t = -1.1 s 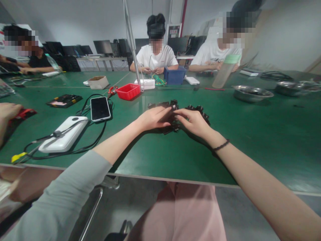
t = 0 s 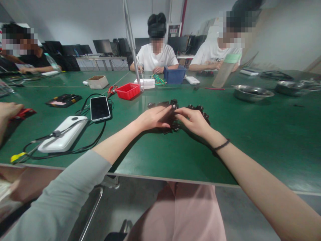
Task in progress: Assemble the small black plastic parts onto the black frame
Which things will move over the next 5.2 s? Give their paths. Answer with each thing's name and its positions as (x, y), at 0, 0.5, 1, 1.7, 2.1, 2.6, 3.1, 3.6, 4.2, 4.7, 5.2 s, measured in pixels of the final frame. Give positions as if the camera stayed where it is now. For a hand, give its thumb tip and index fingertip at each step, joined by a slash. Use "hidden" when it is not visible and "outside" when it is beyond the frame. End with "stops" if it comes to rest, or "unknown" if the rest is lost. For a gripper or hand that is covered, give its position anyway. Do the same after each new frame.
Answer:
left hand: (168, 128)/(173, 107) (166, 120)/(174, 107) (164, 117)/(171, 110) stops

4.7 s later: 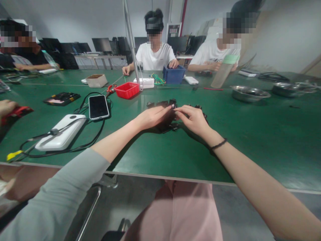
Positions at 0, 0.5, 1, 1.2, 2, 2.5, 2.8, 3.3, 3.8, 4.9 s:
left hand: (163, 117)/(173, 107) (163, 117)/(174, 106) (163, 117)/(173, 106) (163, 117)/(174, 108) (163, 117)/(174, 108) (164, 117)/(174, 107) (163, 118)/(174, 107) (166, 121)/(173, 107) (167, 126)/(173, 107) (167, 121)/(174, 106)

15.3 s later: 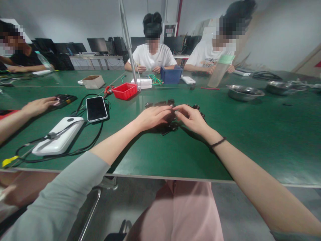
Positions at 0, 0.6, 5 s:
right hand: (174, 113)/(172, 112) (177, 110)/(175, 112) (234, 218)/(224, 215)

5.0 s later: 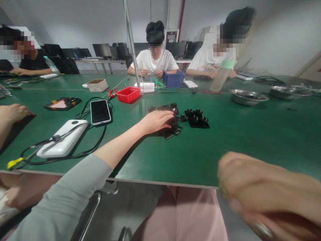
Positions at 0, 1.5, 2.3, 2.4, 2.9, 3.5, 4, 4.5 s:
small black square plastic part with round ring: (184, 118) (180, 120) (174, 121) stops
right hand: (245, 231)/(233, 227) (178, 119)/(177, 116) (173, 121)/(174, 118) (173, 121)/(175, 118) (175, 121)/(175, 117) (176, 121)/(176, 118) (175, 120)/(176, 117) (175, 117)/(177, 116)

